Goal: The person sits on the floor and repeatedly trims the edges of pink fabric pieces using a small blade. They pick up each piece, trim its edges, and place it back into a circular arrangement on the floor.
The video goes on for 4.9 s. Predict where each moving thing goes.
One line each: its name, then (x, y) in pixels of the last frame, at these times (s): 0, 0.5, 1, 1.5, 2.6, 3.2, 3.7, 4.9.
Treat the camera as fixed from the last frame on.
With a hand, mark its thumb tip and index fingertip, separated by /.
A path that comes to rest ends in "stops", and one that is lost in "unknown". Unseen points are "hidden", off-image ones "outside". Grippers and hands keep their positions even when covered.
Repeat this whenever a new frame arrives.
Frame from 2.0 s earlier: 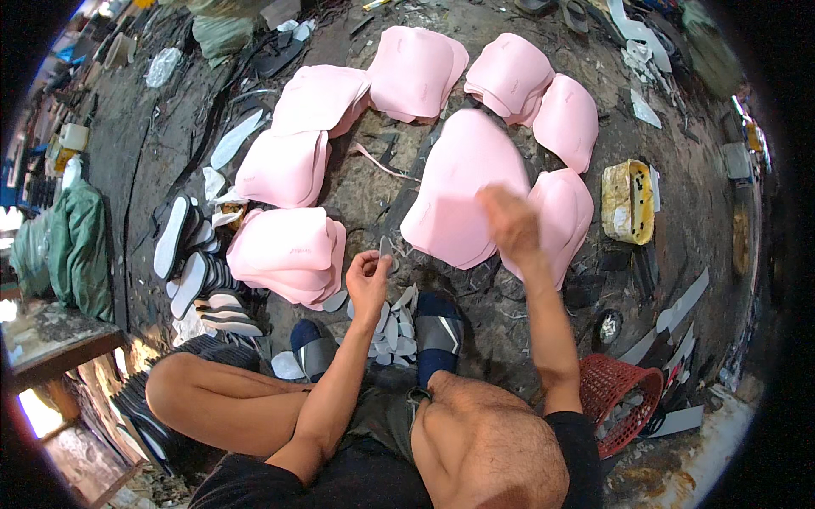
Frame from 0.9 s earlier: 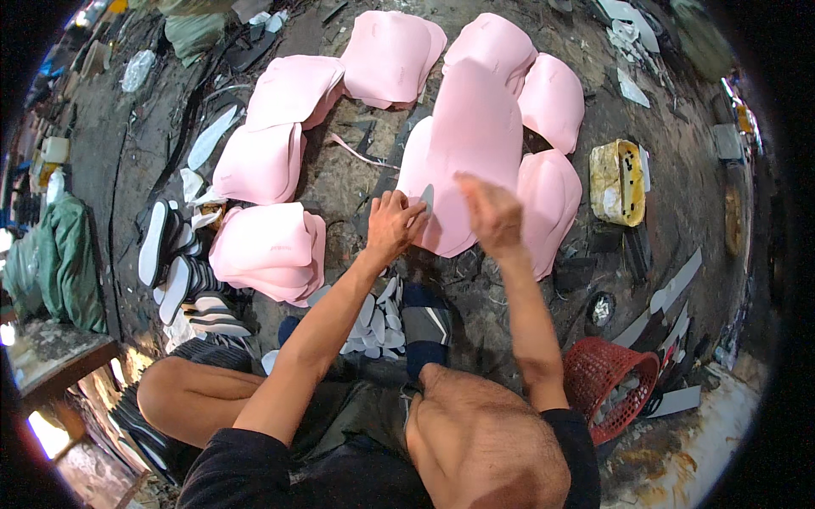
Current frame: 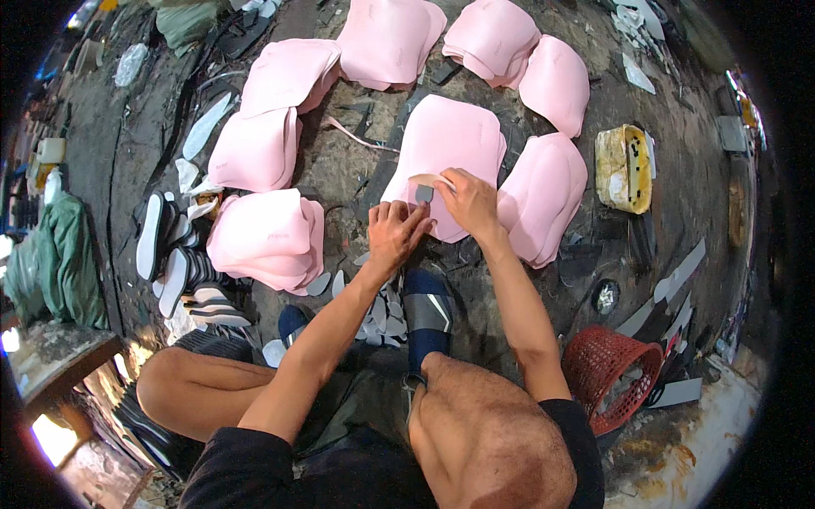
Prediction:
pink fabric sheet: (452, 150) (445, 154) (442, 166) (470, 103) (494, 101) (461, 139) (454, 150) (475, 156)
small grey teardrop piece: hidden hidden hidden (356, 240) (429, 182) (431, 179) (428, 193) hidden
left hand: (428, 223)/(423, 211) (424, 228)/(418, 210) (383, 263)/(376, 252) (355, 236)/(343, 220) (425, 200)/(429, 184) (422, 205)/(431, 184) (432, 221)/(429, 209) (435, 206)/(442, 183)
right hand: (441, 183)/(445, 182) (434, 192)/(438, 185) (461, 121)/(471, 98) (532, 121)/(534, 108) (504, 139)/(504, 125) (465, 173)/(464, 166) (442, 189)/(448, 189) (531, 141)/(545, 107)

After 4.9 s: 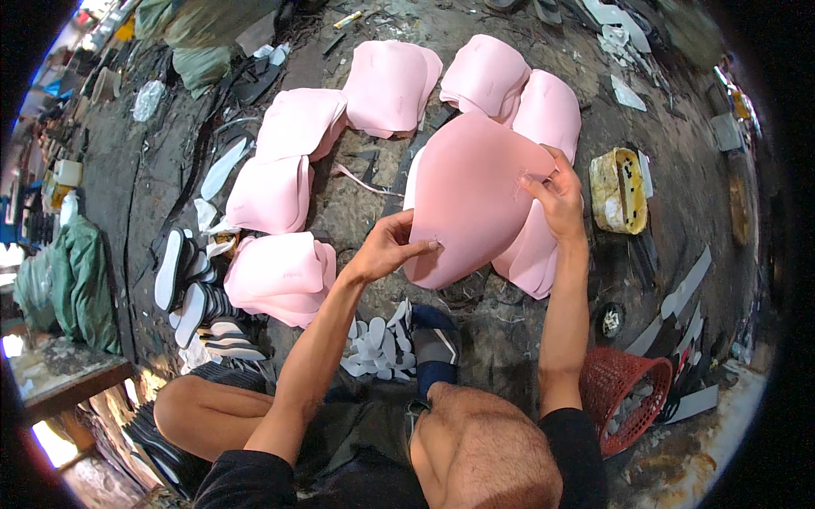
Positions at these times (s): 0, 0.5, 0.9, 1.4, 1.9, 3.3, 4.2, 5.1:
pink fabric sheet: (471, 197) (269, 120) (302, 122) stops
pink fabric sheet: (455, 227) (455, 227) (455, 227) (432, 220) (503, 180) (458, 195) (455, 208) (463, 196)
small grey teardrop piece: hidden hidden hidden (358, 309) (403, 244) (418, 224) hidden hidden
small grey teardrop piece: hidden hidden hidden hidden hidden hidden (395, 234) (354, 260)
left hand: (436, 246)/(442, 225) (269, 129)/(274, 132) (326, 226)/(328, 228) (361, 315)/(356, 303) (401, 251)/(393, 240) (426, 253)/(427, 240) (441, 269)/(436, 246) (356, 262)/(348, 251)
right hand: (522, 179)/(533, 145) (486, 210)/(488, 197) (435, 270)/(435, 257) (407, 258)/(411, 251) (557, 167)/(554, 160) (450, 247)/(447, 230) (477, 196)/(487, 178) (498, 160)/(500, 153)

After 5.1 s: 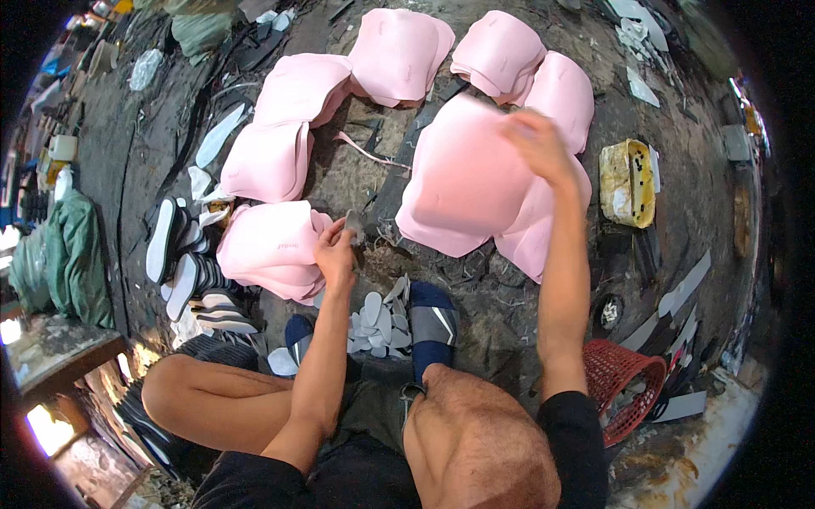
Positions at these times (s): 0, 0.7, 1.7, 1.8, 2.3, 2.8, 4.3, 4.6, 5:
pink fabric sheet: (471, 165) (477, 172) (468, 163) (464, 161) (463, 169) (454, 184) (316, 81) (308, 80) (308, 80)
pink fabric sheet: (455, 178) (455, 178) (455, 178) (455, 178) (455, 178) (455, 178) (455, 178) (454, 172) (581, 87)
small grey teardrop piece: (353, 227) (400, 204) hidden hidden hidden hidden hidden hidden hidden
left hand: (355, 228)/(347, 217) (397, 216)/(391, 204) (428, 216)/(432, 204) (430, 219)/(432, 207) (442, 223)/(439, 204) (436, 200)/(415, 169) (338, 111)/(324, 75) (335, 111)/(328, 77) (340, 289)/(331, 273)
right hand: (510, 132)/(513, 124) (471, 211)/(474, 192) (455, 209)/(450, 194) (452, 207)/(448, 193) (454, 216)/(453, 205) (501, 178)/(507, 148) (450, 230)/(450, 210) (426, 239)/(426, 224) (618, 86)/(614, 69)

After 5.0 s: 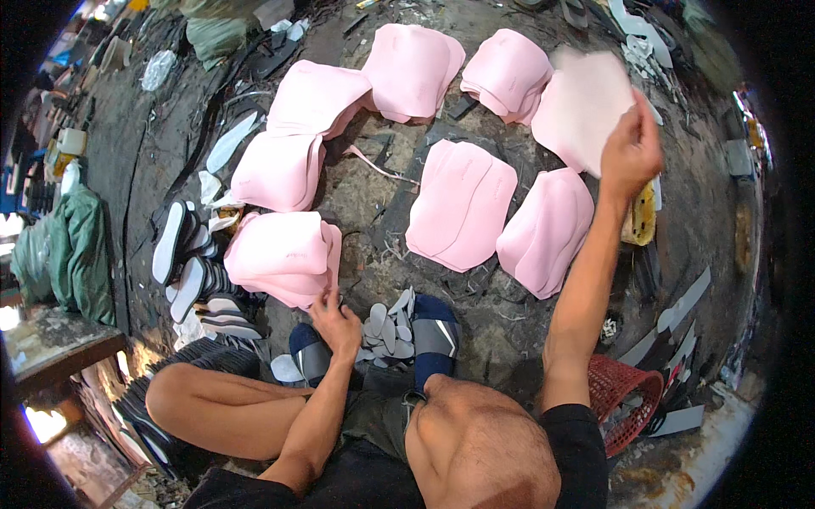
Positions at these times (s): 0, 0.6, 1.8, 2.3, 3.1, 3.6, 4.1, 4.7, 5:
pink fabric sheet: (586, 112) (461, 201) (470, 186) (469, 190) (471, 187) (468, 199) (509, 183) (556, 188) (515, 200)
small grey teardrop piece: hidden (389, 298) (435, 220) (439, 224) (445, 229) hidden hidden hidden hidden
left hand: (346, 304)/(338, 287) (383, 302)/(377, 285) (435, 229)/(430, 217) (426, 245)/(428, 233) (442, 254)/(442, 243) (388, 272)/(383, 265) (394, 308)/(397, 293) (396, 309)/(401, 281) (394, 297)/(393, 283)
right hand: (622, 111)/(619, 94) (403, 297)/(402, 286) (478, 216)/(482, 213) (462, 247)/(460, 233) (462, 230)/(460, 219) (481, 164)/(488, 141) (549, 173)/(553, 154) (573, 211)/(587, 199) (500, 232)/(517, 213)

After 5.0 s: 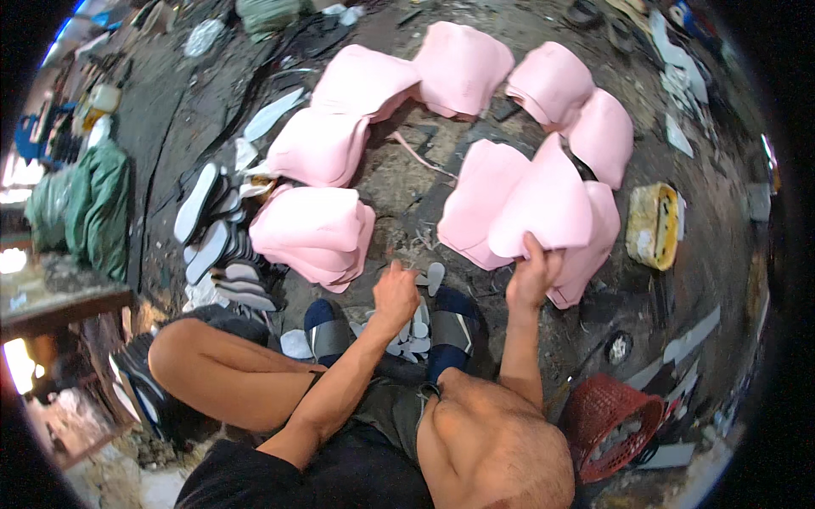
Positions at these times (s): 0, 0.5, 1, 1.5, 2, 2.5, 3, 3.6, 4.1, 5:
pink fabric sheet: (545, 204) (489, 184) (521, 185) (492, 201) (492, 201) (492, 201) (492, 201) (536, 144) (498, 188) (499, 186)
small grey teardrop piece: hidden hidden hidden (414, 280) (408, 266) (434, 273) (429, 279) (467, 213) (468, 217) (469, 225)
left hand: (414, 287)/(415, 273) (465, 220)/(458, 190) (463, 199)/(490, 184) (409, 291)/(404, 273) (408, 274)/(396, 244) (417, 278)/(418, 249) (416, 290)/(421, 268) (464, 229)/(463, 218) (453, 238)/(464, 224) (463, 244)/(462, 233)
right hand: (528, 232)/(545, 216) (510, 227)/(519, 207) (545, 254)/(551, 243) (433, 277)/(431, 272) (419, 268)/(417, 261) (454, 257)/(455, 248) (439, 267)/(438, 260) (538, 182)/(543, 168) (488, 227)/(490, 207) (483, 220)/(486, 217)

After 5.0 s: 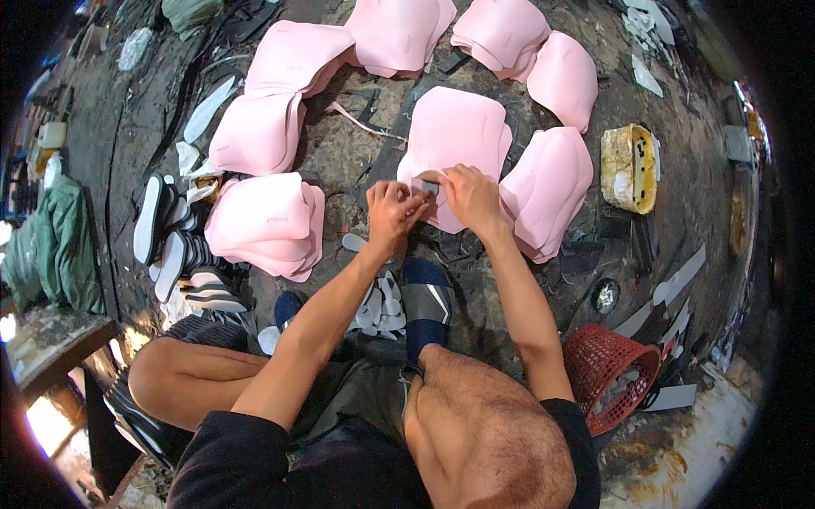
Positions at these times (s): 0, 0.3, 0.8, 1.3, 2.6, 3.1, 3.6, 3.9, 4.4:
pink fabric sheet: (456, 143) (454, 146) (453, 151) (463, 139) (373, 27) (302, 52) stops
pink fabric sheet: (453, 162) (453, 162) (453, 162) (453, 162) (453, 162) (452, 166) (451, 153) (445, 176) (448, 136)
small grey teardrop piece: hidden hidden hidden hidden (358, 242) (358, 242) (358, 242) (361, 246) (361, 214)
left hand: (425, 209)/(423, 197) (422, 219)/(421, 205) (436, 216)/(431, 191) (427, 184)/(411, 154) (340, 31)/(336, 19) (306, 97)/(298, 97) (373, 270)/(372, 256) (370, 259)/(364, 254) (362, 226)/(358, 222)
right hand: (444, 181)/(446, 177) (443, 203)/(444, 198) (453, 176)/(451, 167) (506, 129)/(523, 92) (542, 160)/(543, 141) (474, 134)/(486, 117) (421, 138)/(414, 123) (409, 232)/(401, 227) (476, 194)/(487, 192)

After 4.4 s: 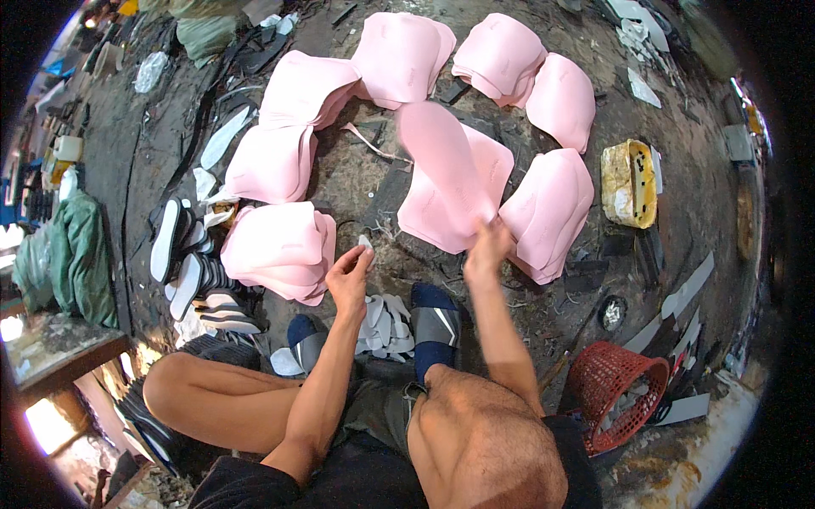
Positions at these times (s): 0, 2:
small grey teardrop piece: (365, 243) (439, 216)
left hand: (368, 254)/(364, 250) (440, 245)/(438, 231)
right hand: (475, 219)/(486, 217) (453, 214)/(456, 216)

